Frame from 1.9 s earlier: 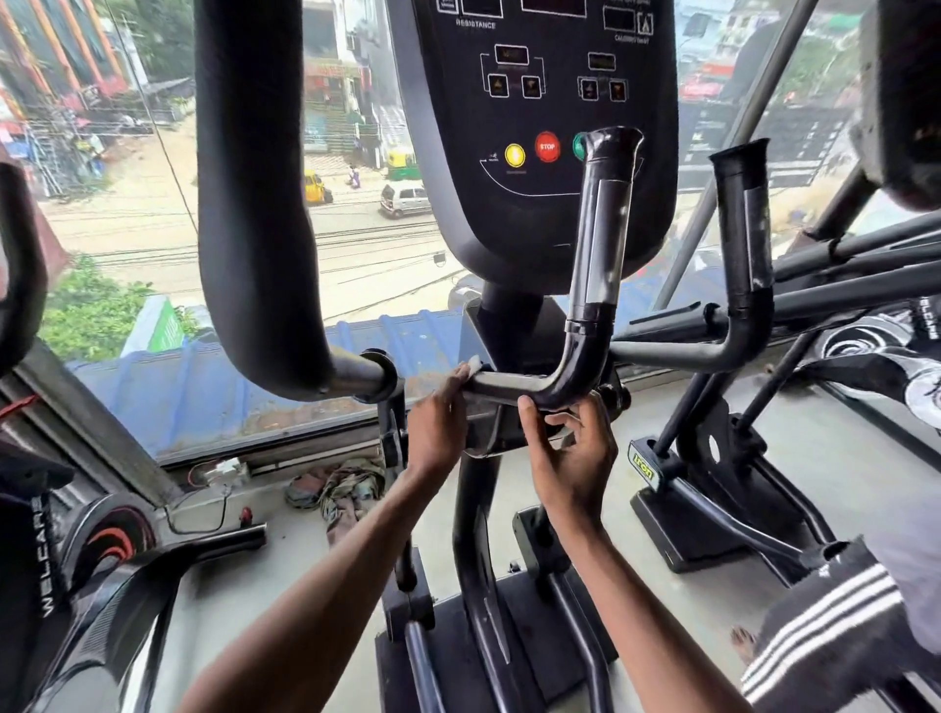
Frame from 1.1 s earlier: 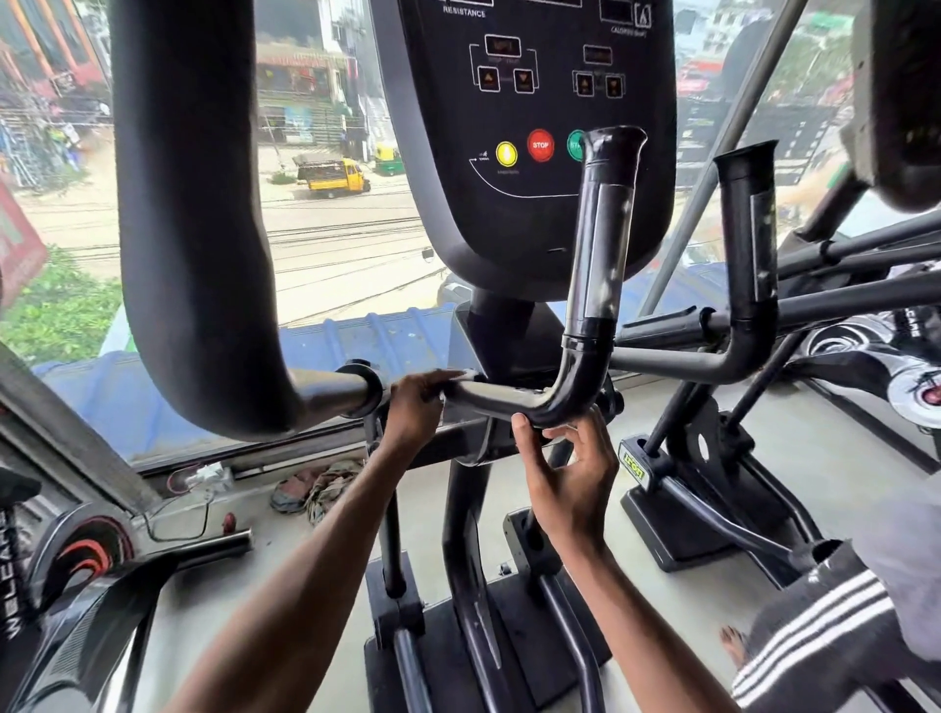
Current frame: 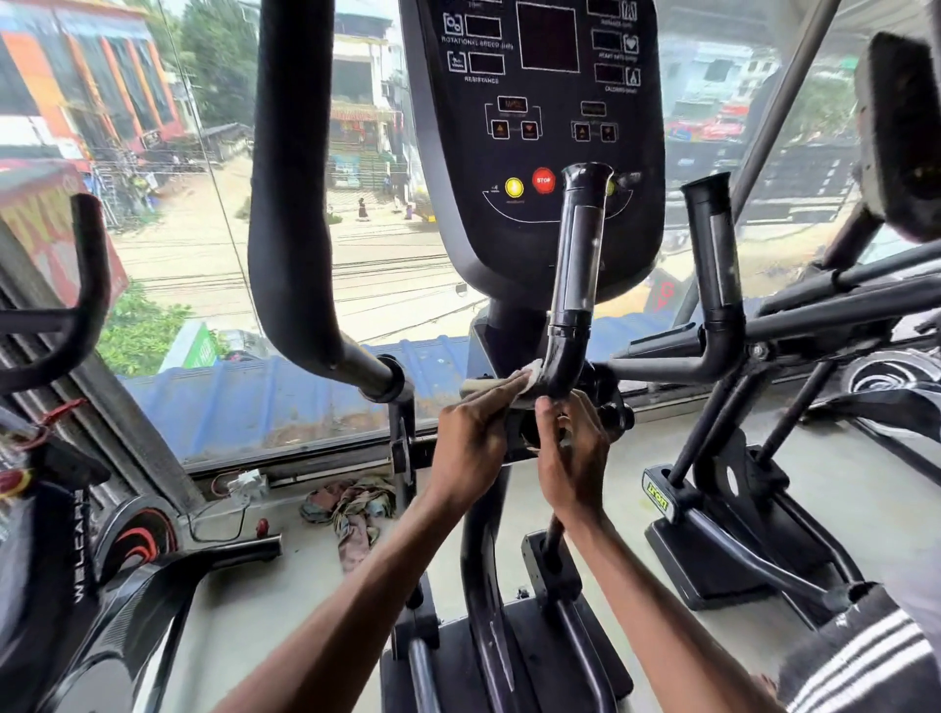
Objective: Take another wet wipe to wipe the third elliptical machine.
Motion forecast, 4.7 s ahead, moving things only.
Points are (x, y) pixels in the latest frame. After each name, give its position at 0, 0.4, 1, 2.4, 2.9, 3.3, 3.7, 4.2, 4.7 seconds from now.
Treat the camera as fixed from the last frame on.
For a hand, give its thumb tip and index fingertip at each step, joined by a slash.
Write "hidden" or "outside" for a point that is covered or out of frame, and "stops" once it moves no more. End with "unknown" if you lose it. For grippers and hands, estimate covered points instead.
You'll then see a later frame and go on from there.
white wet wipe: (525, 376) (533, 392) (679, 414) (723, 190) (729, 191) (730, 211) (736, 256) (748, 315) (743, 346)
left hand: (494, 408)/(519, 371) (531, 438)/(538, 399) (679, 415)/(696, 411) (693, 189)/(705, 185) (707, 186)/(715, 181) (708, 196)/(710, 181) (689, 230)/(664, 205) (713, 272)/(689, 257) (763, 317)/(694, 298)
right hand: (550, 396)/(542, 412) (574, 413)/(548, 400) (678, 425)/(687, 409) (720, 209)/(724, 195) (720, 214)/(731, 225) (718, 232)/(730, 212) (729, 268)/(737, 263) (743, 320)/(746, 314) (738, 356)/(740, 350)

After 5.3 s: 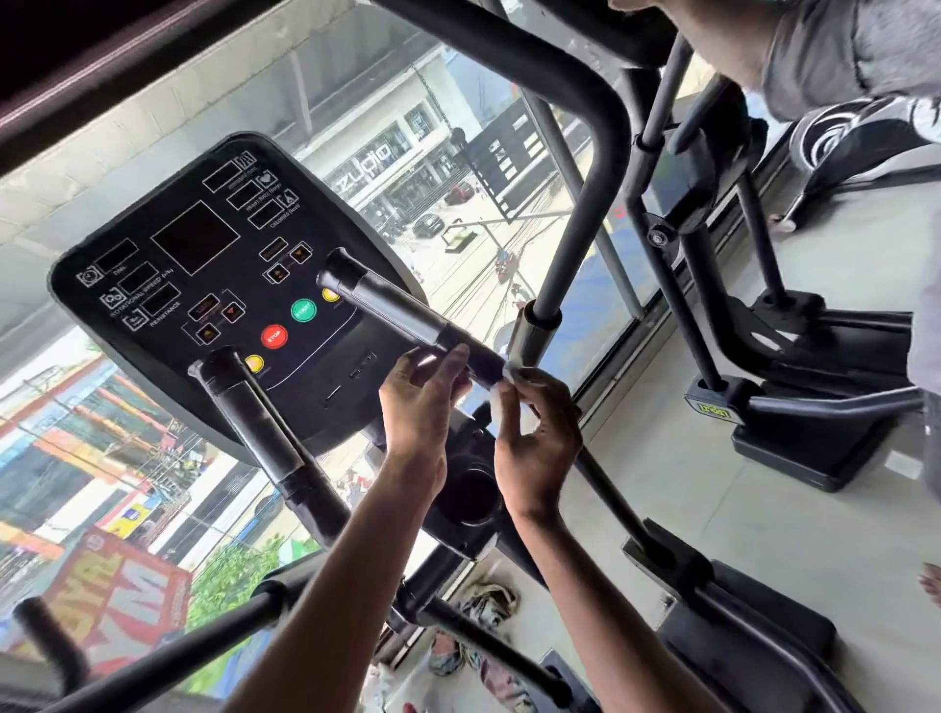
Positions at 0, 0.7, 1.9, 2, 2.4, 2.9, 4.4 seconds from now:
white wet wipe: (512, 373) (522, 373) (517, 398) (517, 391) (516, 380) (509, 374) (505, 384)
left hand: (463, 355)/(451, 356) (474, 353)/(442, 349) (497, 371)/(495, 376) (496, 373)/(495, 378) (493, 370)/(496, 374) (502, 366)/(487, 374) (506, 370)/(500, 397)
right hand: (511, 385)/(510, 381) (516, 383)/(515, 385) (512, 407)/(515, 401) (518, 404)/(519, 397) (520, 398)/(522, 387) (525, 395)/(520, 378) (514, 387)/(503, 377)

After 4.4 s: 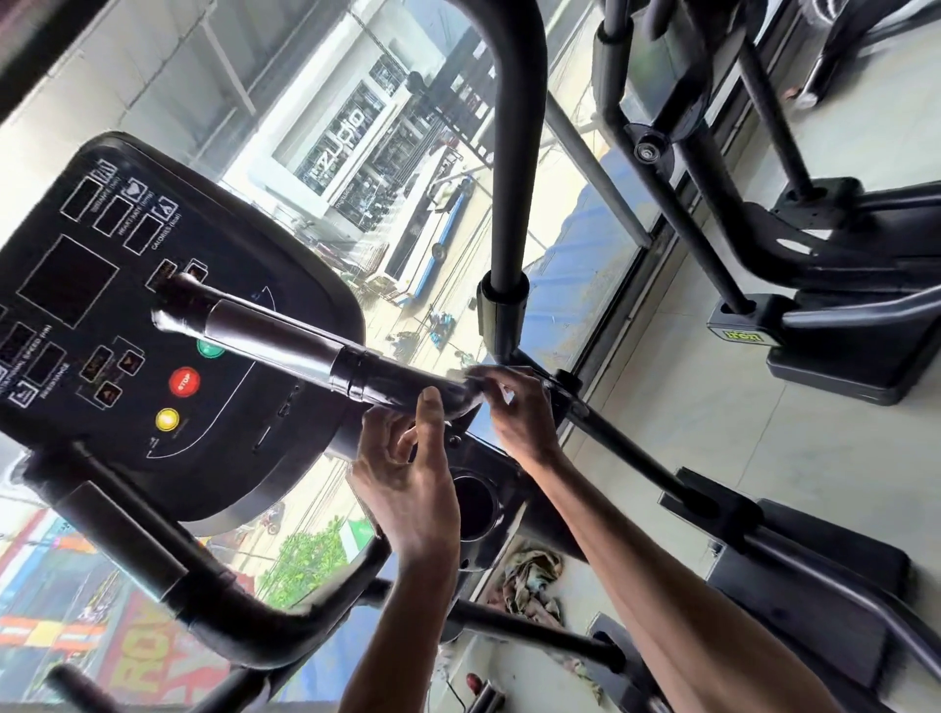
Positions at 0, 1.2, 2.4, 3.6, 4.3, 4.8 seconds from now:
white wet wipe: (473, 379) hidden (399, 455) (371, 403) (416, 396) (431, 379)
left hand: (430, 395)/(432, 429) (421, 421)/(400, 399) (395, 461)/(387, 467) (393, 424)/(399, 407) (435, 433)/(437, 417) (426, 408)/(436, 392)
right hand: (484, 380)/(470, 371) (435, 363)/(414, 341) (411, 432)/(394, 425) (434, 403)/(429, 380) (445, 411)/(436, 378) (445, 418)/(442, 372)

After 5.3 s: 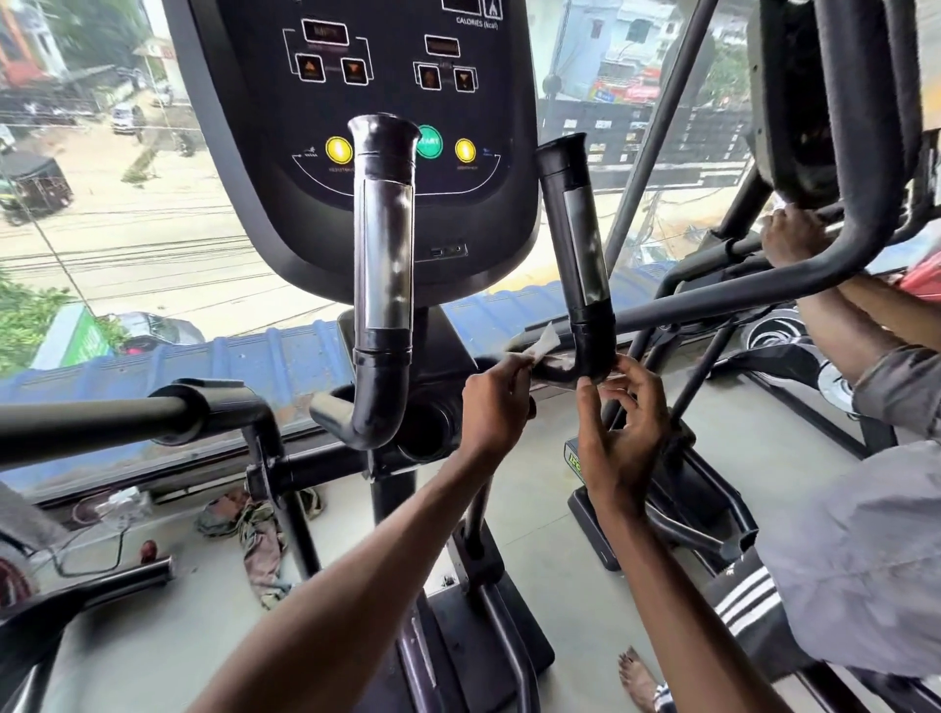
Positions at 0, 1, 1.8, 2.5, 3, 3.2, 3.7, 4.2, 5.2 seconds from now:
white wet wipe: (541, 345) (523, 344) (542, 348) (562, 358) (509, 352) (530, 343) (545, 386) (394, 394) (318, 420)
left hand: (526, 369)/(535, 364) (504, 362)/(510, 360) (527, 384)/(538, 367) (550, 378)/(558, 365) (494, 366)/(500, 370) (512, 360)/(520, 356) (515, 404)/(526, 398) (301, 474)/(315, 441) (281, 455)/(319, 406)
right hand: (589, 380)/(611, 362) (587, 382)/(607, 365) (589, 385)/(609, 366) (592, 388)/(610, 364) (594, 388)/(611, 364) (592, 389)/(611, 364) (537, 406)/(553, 385) (396, 411)/(404, 382) (368, 420)/(353, 402)

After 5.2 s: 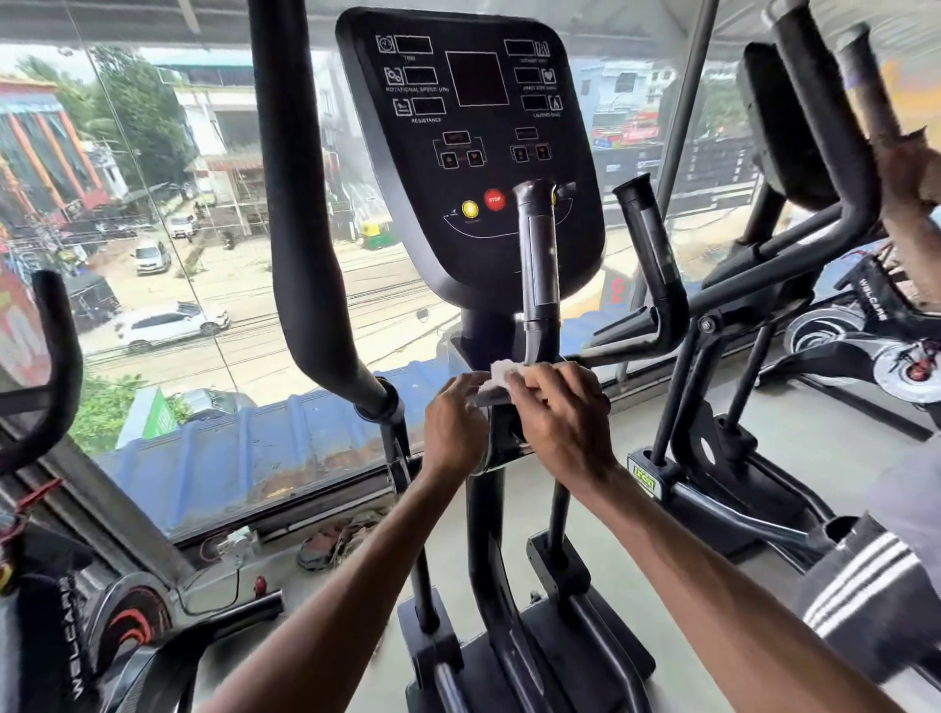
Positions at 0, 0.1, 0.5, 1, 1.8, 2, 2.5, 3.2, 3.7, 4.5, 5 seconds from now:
white wet wipe: (504, 372) (516, 351) (598, 333) (584, 240) (585, 238) (581, 274) (556, 370) (518, 370) (490, 387) (527, 496) outside
left hand: (467, 411)/(485, 376) (476, 402)/(492, 368) (501, 342)/(515, 327) (523, 266)/(531, 277) (530, 262)/(533, 271) (525, 264)/(531, 275) (505, 335)/(514, 338) (485, 403)/(496, 389) (453, 418)/(458, 400) (507, 513)/(524, 489) outside
right hand: (538, 367)/(526, 358) (543, 357)/(532, 347) (601, 329)/(604, 327) (594, 246)/(590, 242) (590, 250)/(589, 239) (590, 281)/(586, 276) (559, 370)/(553, 365) (530, 397)/(519, 374) (506, 401)/(492, 392) (526, 498)/(535, 495) outside

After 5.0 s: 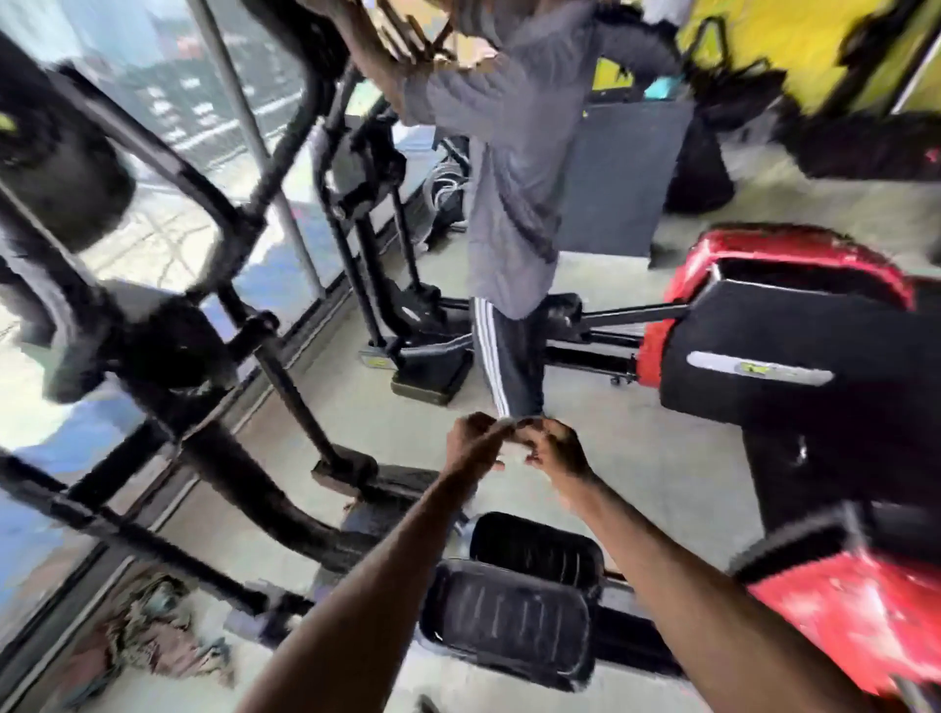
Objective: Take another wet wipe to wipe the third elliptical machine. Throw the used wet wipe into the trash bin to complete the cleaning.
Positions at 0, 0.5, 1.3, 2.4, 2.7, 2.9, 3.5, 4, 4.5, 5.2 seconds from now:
white wet wipe: (515, 432) outside outside outside outside outside outside outside outside outside
left hand: (526, 430)/(519, 444) outside outside outside outside outside outside outside outside outside
right hand: (532, 435)/(527, 433) outside outside outside outside outside outside outside outside outside

